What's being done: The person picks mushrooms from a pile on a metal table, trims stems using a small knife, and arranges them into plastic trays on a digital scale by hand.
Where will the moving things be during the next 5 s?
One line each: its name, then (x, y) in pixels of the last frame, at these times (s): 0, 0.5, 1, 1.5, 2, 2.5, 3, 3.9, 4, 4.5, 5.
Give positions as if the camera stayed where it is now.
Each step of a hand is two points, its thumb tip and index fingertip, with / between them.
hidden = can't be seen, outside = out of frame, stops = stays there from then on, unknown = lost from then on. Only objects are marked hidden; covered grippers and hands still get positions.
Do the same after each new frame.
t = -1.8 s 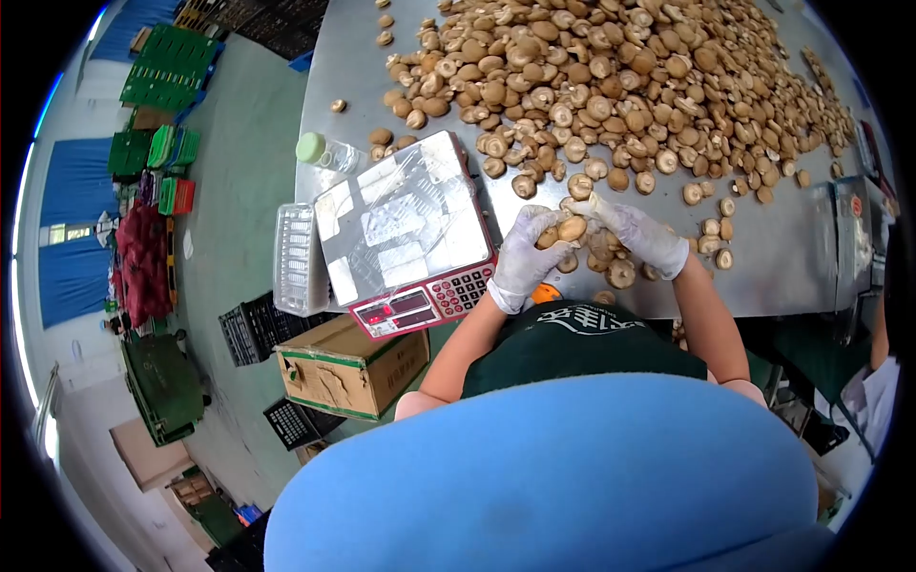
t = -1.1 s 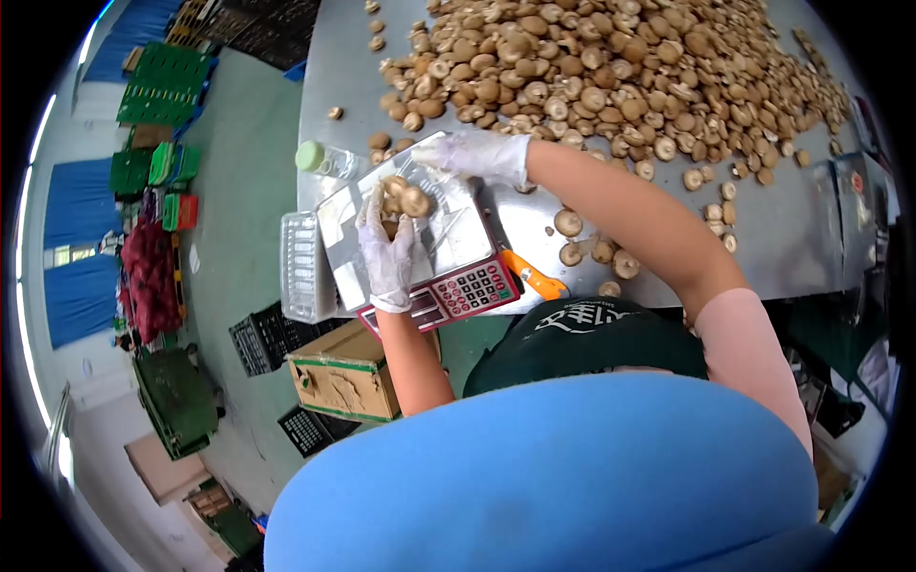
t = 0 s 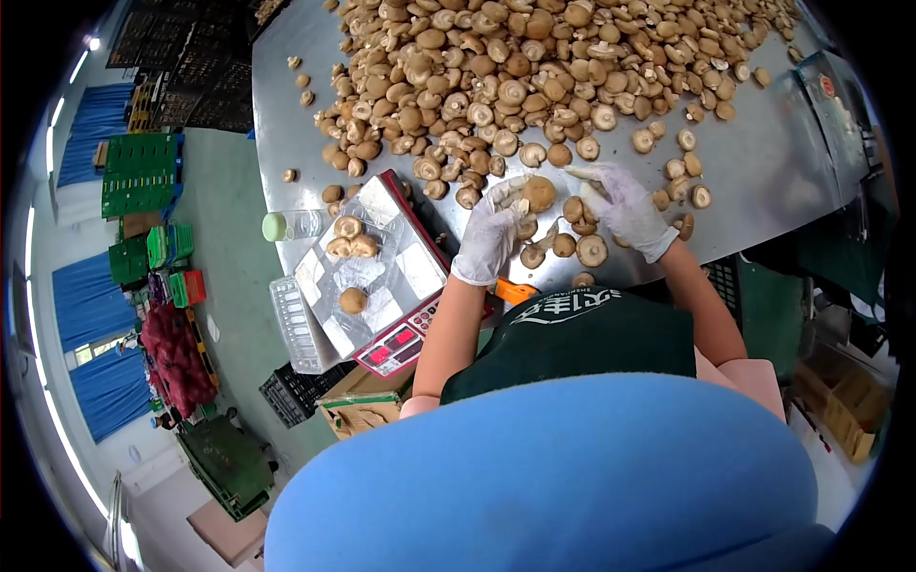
cluster of loose mushrooms: (570, 235) (570, 235) (570, 235) (553, 241) (575, 234) (583, 230) (632, 208) (721, 296) (721, 296) hidden hidden
brown mushroom: (597, 189) (620, 186) (613, 194) (604, 190) hidden hidden hidden hidden hidden hidden hidden
left hand: (525, 202)/(526, 184) (533, 188)/(526, 174) (557, 176)/(562, 157) (526, 261)/(513, 203) (583, 274)/(585, 208) (581, 285)/(587, 222) (631, 237)/(608, 168) (674, 302)/(696, 288) (636, 242)/(650, 213) (595, 150)/(561, 101) (607, 209)/(600, 147)
right hand: (583, 198)/(574, 176) (618, 190)/(607, 176) (605, 192)/(600, 194) (603, 196)/(596, 177) (729, 202)/(731, 171) (711, 176)/(713, 149) (710, 166)/(693, 134) (761, 291)/(762, 258) (758, 250)/(757, 218) (637, 78)/(612, 50) (646, 181)/(620, 156)

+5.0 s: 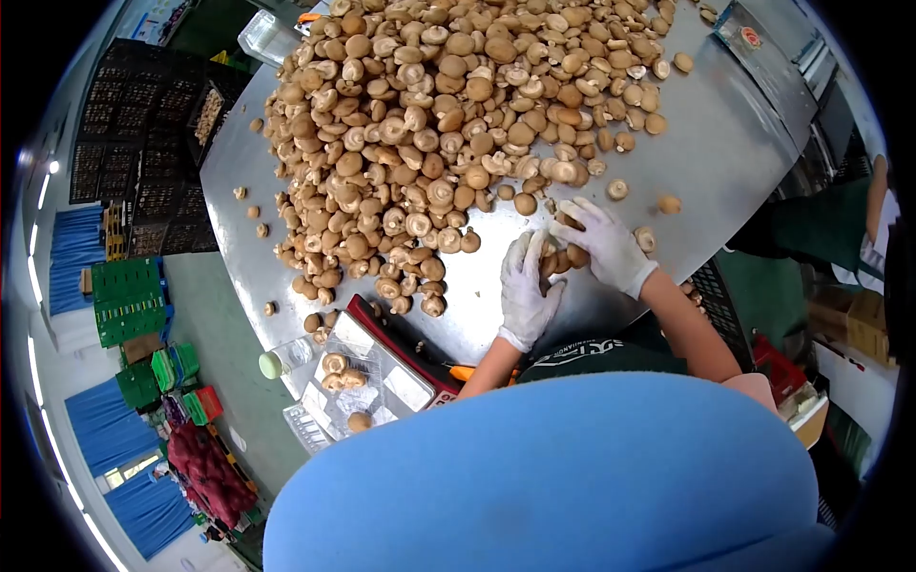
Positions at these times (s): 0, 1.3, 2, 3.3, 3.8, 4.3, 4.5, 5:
handful of brown mushrooms: hidden (520, 262) (506, 288) (518, 329) (505, 336) (509, 332) (508, 329) (524, 317)
left hand: (560, 283)/(535, 229) (505, 212)/(526, 196) (492, 274)/(510, 269) (508, 317)/(526, 296) (497, 328)/(518, 310) (505, 327)/(523, 308) (503, 323)/(521, 304) (526, 314)/(537, 290)
right hand: (590, 242)/(558, 228) (550, 153)/(531, 130) (559, 200)/(540, 195) (506, 298)/(484, 280) (551, 196)/(554, 182) (515, 132)/(504, 107) (529, 148)/(528, 136) (584, 223)/(570, 214)

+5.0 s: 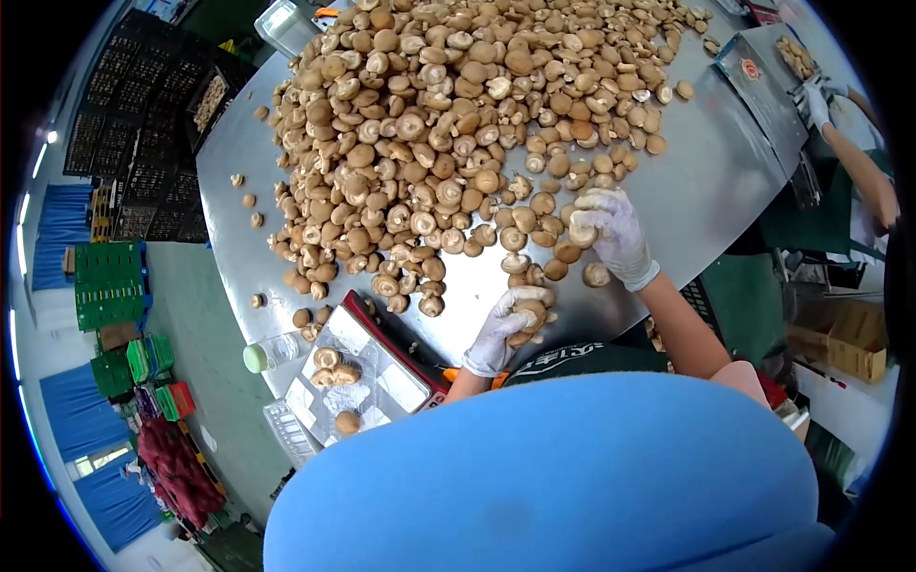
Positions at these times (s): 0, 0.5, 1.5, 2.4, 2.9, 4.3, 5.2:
handful of brown mushrooms: (528, 317) (534, 301) (502, 340) (334, 404) stops
handful of brown mushrooms: hidden hidden hidden hidden hidden (501, 271) (501, 316)
left hand: (531, 314)/(541, 292) (552, 313)/(532, 260) (478, 326)/(512, 311) (342, 400)/(316, 392) (334, 397)/(306, 389) (522, 287)/(522, 273) (509, 321)/(510, 311)
right hand: (590, 229)/(578, 219) (558, 271)/(551, 254) (532, 280)/(519, 286) (581, 256)/(594, 235) (560, 165)/(557, 133) (496, 216)/(472, 181) (490, 276)/(465, 249)

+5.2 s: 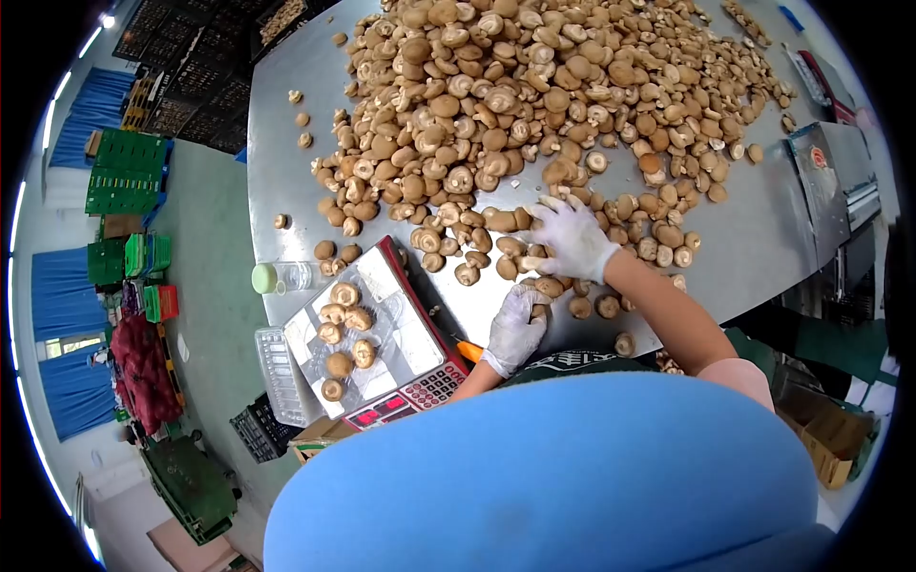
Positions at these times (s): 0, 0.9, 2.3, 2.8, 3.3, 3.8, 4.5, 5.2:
handful of brown mushrooms: (535, 305) (537, 328) (537, 320) (544, 341) (532, 326) (536, 318) (488, 325) (336, 337)
left hand: (542, 312)/(546, 302) (542, 332)/(544, 320) (545, 324)/(548, 311) (544, 311)/(561, 318) (526, 330)/(549, 286) (515, 295)/(545, 287) (502, 339)/(485, 314) (366, 336)/(334, 320)
right hand: (538, 263)/(522, 229) (583, 251)/(575, 209) (623, 192)/(598, 197) (554, 290)/(564, 303) (565, 249)/(561, 214) (556, 317)/(536, 275) (554, 303)/(545, 276) (633, 264)/(623, 250)

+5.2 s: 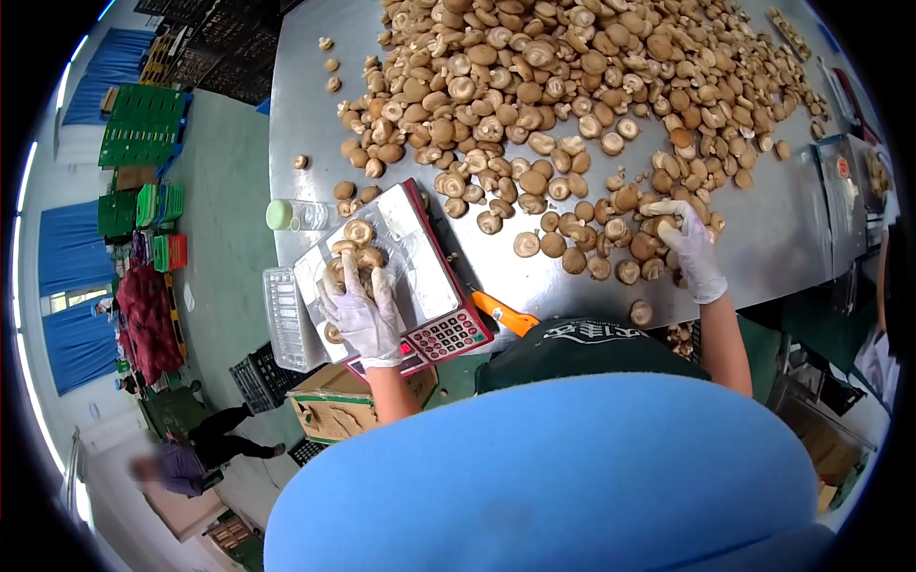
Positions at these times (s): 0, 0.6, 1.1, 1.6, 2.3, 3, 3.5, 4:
large cluster of loose mushrooms: (618, 240) (618, 240) (618, 240) (618, 240) (648, 247) (665, 247) (722, 331) (694, 343)
batch of loose mushrooms: hidden hidden hidden hidden hidden (746, 227) (746, 227) (720, 222)
left hand: (380, 272)/(349, 253) (534, 200)/(533, 185) (498, 222)/(507, 213) (538, 259)/(519, 213) (578, 261)/(556, 222) (642, 322)/(636, 244) (686, 388)/(726, 337) (562, 242)/(540, 212)
right hand: (660, 227)/(651, 212) (634, 257)/(627, 244) (593, 244)/(587, 223) (651, 223)/(652, 203) (735, 222)/(729, 211) (733, 205)/(708, 197) (741, 305)/(732, 299) (728, 205)/(724, 194)

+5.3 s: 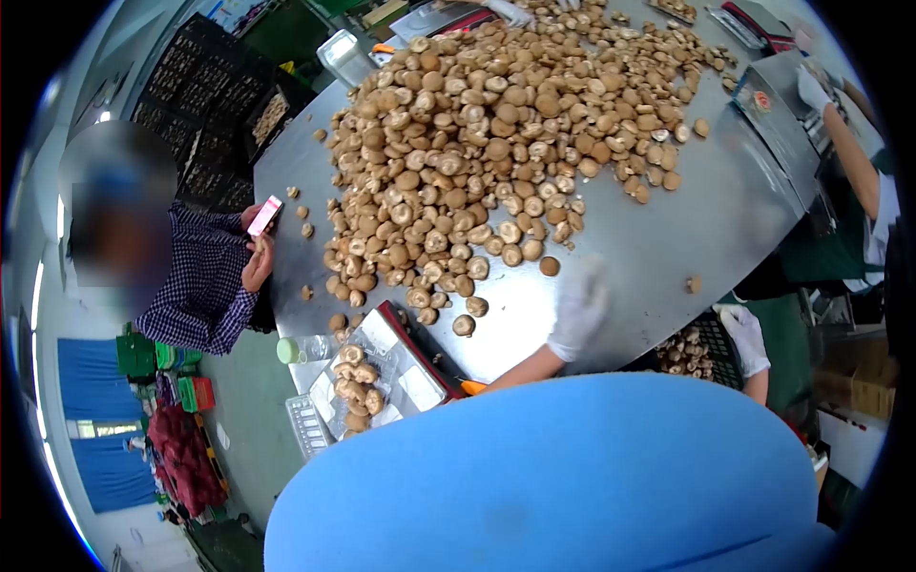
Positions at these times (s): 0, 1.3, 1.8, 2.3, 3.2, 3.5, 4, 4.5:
double handful of mushrooms: (535, 229) (625, 277) hidden hidden hidden hidden hidden hidden
bunch of brown mushrooms: hidden hidden (444, 246) (432, 243) (548, 233) (548, 219) stops
left hand: (605, 300)/(598, 269) (628, 283)/(618, 256) (639, 309)/(637, 270) (409, 246)/(380, 259) (551, 264)/(532, 231) (488, 244)/(478, 229) (515, 233)/(511, 190) (528, 324)/(514, 290)
right hand: (721, 313)/(716, 310) (620, 252)/(623, 255) (743, 297)/(746, 297) (437, 238)/(422, 212) (584, 238)/(572, 196) (527, 174)/(523, 138) (533, 208)/(526, 184) (656, 232)/(659, 198)

